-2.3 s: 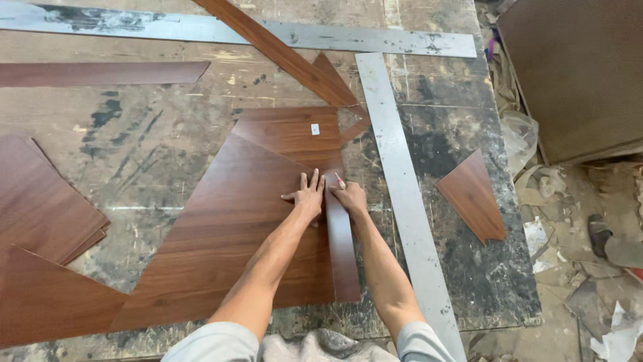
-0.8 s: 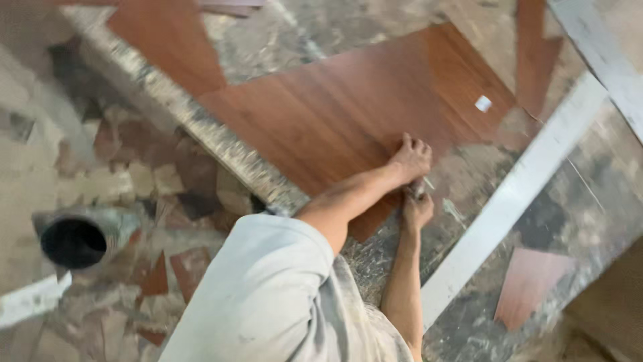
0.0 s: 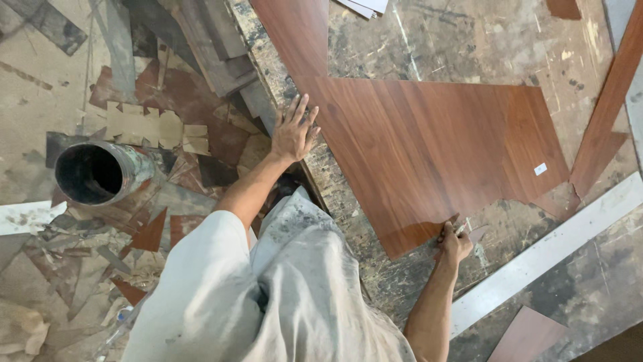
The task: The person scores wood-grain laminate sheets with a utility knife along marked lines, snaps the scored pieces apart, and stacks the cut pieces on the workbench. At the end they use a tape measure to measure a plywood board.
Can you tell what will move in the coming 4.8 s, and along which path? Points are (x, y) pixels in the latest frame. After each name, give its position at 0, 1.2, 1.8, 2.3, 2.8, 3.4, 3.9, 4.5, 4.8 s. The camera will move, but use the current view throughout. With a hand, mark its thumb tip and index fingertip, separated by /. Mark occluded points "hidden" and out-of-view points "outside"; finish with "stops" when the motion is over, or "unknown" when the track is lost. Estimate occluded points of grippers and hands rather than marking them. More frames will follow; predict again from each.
red and white utility knife: (459, 231) (456, 226) (446, 226) (432, 224) (480, 160) hidden hidden hidden (478, 232)
left hand: (318, 129)/(316, 106) (310, 119)/(313, 100) (324, 118)/(322, 94) (452, 162)/(478, 120) (443, 170)/(473, 118) (441, 175)/(470, 123) (443, 176)/(472, 125) (439, 175)/(465, 131) (440, 182)/(454, 142)
right hand: (447, 219)/(444, 229) (444, 218)/(442, 227) (440, 218)/(443, 227) (426, 220)/(429, 229) (478, 167)/(477, 165) (486, 107)/(488, 116) (491, 111)/(490, 118) (486, 132)/(487, 142) (475, 232)/(484, 243)

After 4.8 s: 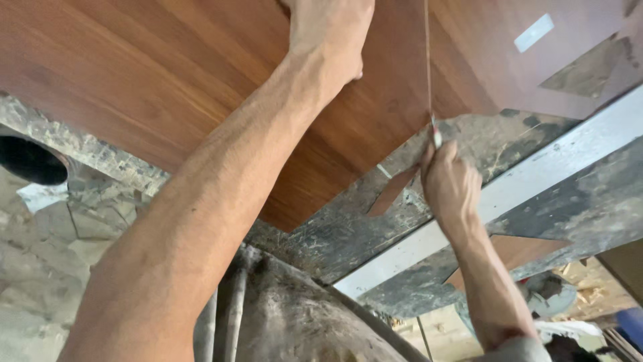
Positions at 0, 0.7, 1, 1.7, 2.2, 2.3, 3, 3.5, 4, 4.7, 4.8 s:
red and white utility knife: (435, 136) outside outside (479, 287) (408, 272) (412, 228) (450, 34) (447, 333) (296, 191) (308, 176) (328, 174)
large five-sided wood-grain laminate panel: (221, 80) (221, 80) (221, 80) (221, 80) (221, 80) (221, 80) (277, 90) (309, 59) (352, 99) (223, 35) (218, 40)
laminate offcut with white sticker: (507, 45) outside outside (540, 305) (427, 263) (427, 257) stops
left hand: (354, 75)/outside (347, 62)/outside (346, 60)/outside (358, 54)/outside (366, 39)/outside (315, 73)/(300, 11) (211, 75)/(221, 61) (136, 72)/(139, 25) (143, 63)/(135, 15) (125, 99)/(118, 76) (109, 97)/(99, 75)
right hand: (428, 139)/(445, 149) outside (590, 15)/(604, 27) (503, 295)/(497, 287) (417, 262)/(408, 256) (416, 221)/(413, 214) (416, 50)/(424, 42) (437, 331)/(429, 317) (313, 172)/(311, 176) (290, 162)/(288, 154) (319, 152)/(316, 144)

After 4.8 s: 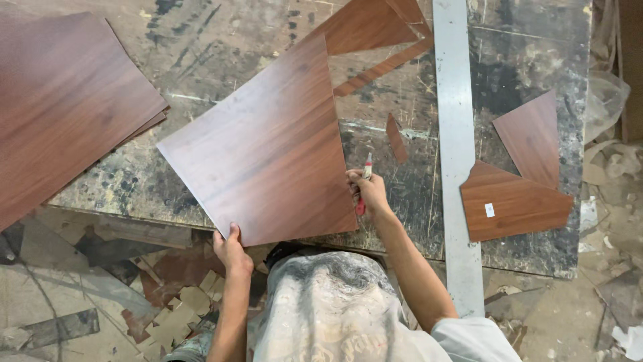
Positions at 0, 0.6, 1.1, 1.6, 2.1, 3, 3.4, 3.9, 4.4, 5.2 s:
red and white utility knife: (366, 181) (353, 162) (349, 166) (346, 163) (345, 163) (346, 161) (348, 155) (350, 155) (349, 156) (355, 156)
large five-sided wood-grain laminate panel: (273, 153) (280, 175) (280, 176) (279, 173) (278, 174) (278, 177) (280, 177) (283, 175) (279, 176) (285, 183)
tapered wood-grain laminate offcut: (364, 25) (338, 50) (341, 52) (342, 39) (342, 38) (342, 34) (330, 39) (330, 40) (330, 41) hidden
left hand: (235, 223)/(228, 217) (259, 254)/(250, 254) (235, 236)/(221, 233) (232, 234)/(219, 232) (271, 258)/(242, 253) (287, 265)/(251, 256) (242, 238)/(229, 238) (236, 230)/(222, 232) (230, 232)/(219, 232) (291, 271)/(266, 261)
right hand: (349, 170)/(346, 170) (342, 162)/(348, 152) (341, 165)/(344, 153) (338, 163)/(344, 149) (338, 162)/(343, 150) (340, 161)/(342, 151) (340, 158)/(342, 145) (341, 157)/(341, 145) (339, 158)/(339, 147) (347, 161)/(344, 150)

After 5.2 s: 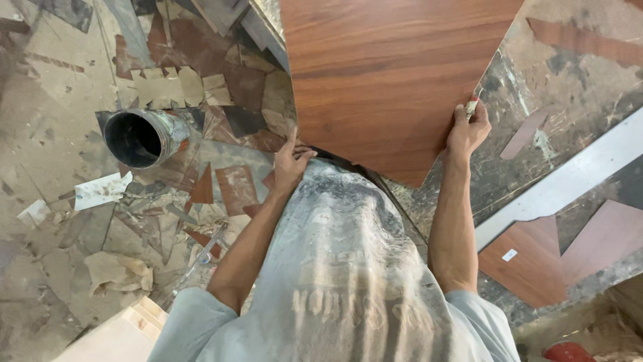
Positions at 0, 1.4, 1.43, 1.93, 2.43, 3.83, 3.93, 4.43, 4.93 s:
red and white utility knife: (471, 107) (457, 104) (457, 103) (450, 105) (484, 132) (500, 39) (499, 38) outside (503, 25)
large five-sided wood-grain laminate panel: (387, 65) (394, 49) (395, 51) (450, 23) (389, 51) stops
left hand: (313, 150)/(299, 121) (306, 132)/(291, 103) (310, 128)/(297, 98) (489, 13)/outside (450, 28)/outside (451, 27)/outside (455, 24)/outside (450, 36)/outside (449, 27)/outside
right hand: (459, 104)/(468, 90) (454, 97)/(468, 88) (453, 97)/(468, 87) (446, 100)/(456, 88) (485, 124)/(485, 116) (491, 49)/(495, 64) (492, 46)/(494, 65) outside (496, 29)/(498, 50)

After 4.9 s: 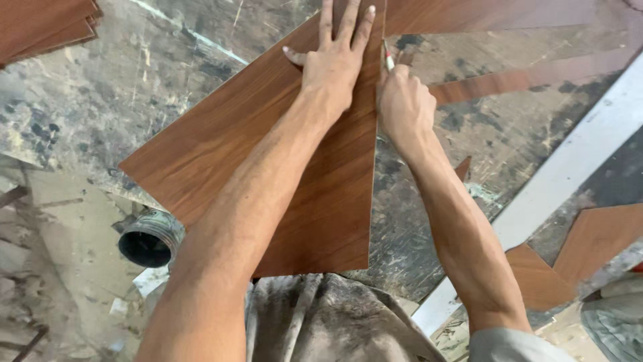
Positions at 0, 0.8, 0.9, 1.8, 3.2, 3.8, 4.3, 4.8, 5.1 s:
red and white utility knife: (389, 60) (523, 25) (553, 29) (419, 235) (418, 258) stops
large five-sided wood-grain laminate panel: (279, 151) (279, 151) (279, 151) (279, 151) (98, 243) (47, 182) outside outside outside
tapered wood-grain laminate offcut: (482, 14) outside outside hidden outside stops
left hand: (332, 89)/(372, 9) (338, 100)/outside (338, 97)/outside (324, 83)/(297, 37) outside/(164, 345) (55, 302)/(38, 304) outside outside outside
right hand: (382, 71)/(398, 83) outside outside/(548, 2) (412, 219)/(422, 214) (255, 294)/(244, 263) (140, 207)/(143, 182) unknown

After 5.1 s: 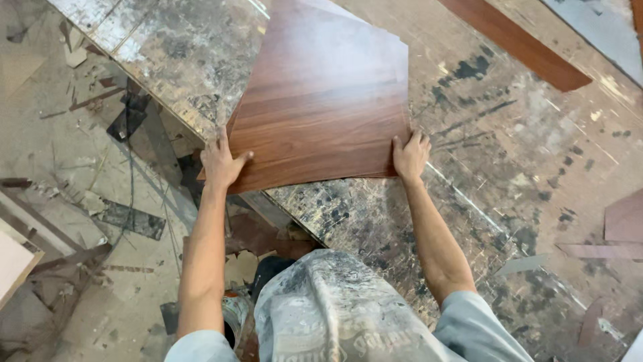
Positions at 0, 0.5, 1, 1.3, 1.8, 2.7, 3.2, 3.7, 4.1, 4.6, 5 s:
large five-sided wood-grain laminate panel: (327, 101) (317, 101) (324, 98) (325, 128) (328, 198) (335, 194) (429, 128) (396, 157) (398, 176) (371, 152) (365, 143)
stack of wood-grain laminate panels: (332, 106) (320, 100) (327, 97) (326, 125) (333, 194) (341, 187) (436, 119) (403, 147) (401, 165) (372, 144) (366, 136)
left hand: (256, 153)/(220, 120) (234, 188)/(224, 141) (234, 171)/(220, 135) (237, 200)/(224, 171) (232, 270)/(220, 227) (272, 174)/(266, 164) (305, 103)/(306, 95) (293, 121)/(300, 100) (325, 143)/(330, 88) (319, 112)/(315, 104) (300, 120)/(306, 98)
right hand: (394, 134)/(416, 125) (390, 130)/(421, 133) (391, 122)/(409, 126) (397, 152)/(405, 153) (407, 215)/(419, 216) (410, 195)/(413, 190) (473, 211)/(487, 204) (449, 219)/(477, 210) (465, 231)/(495, 218) (475, 217)/(473, 215) (461, 233)/(479, 222)

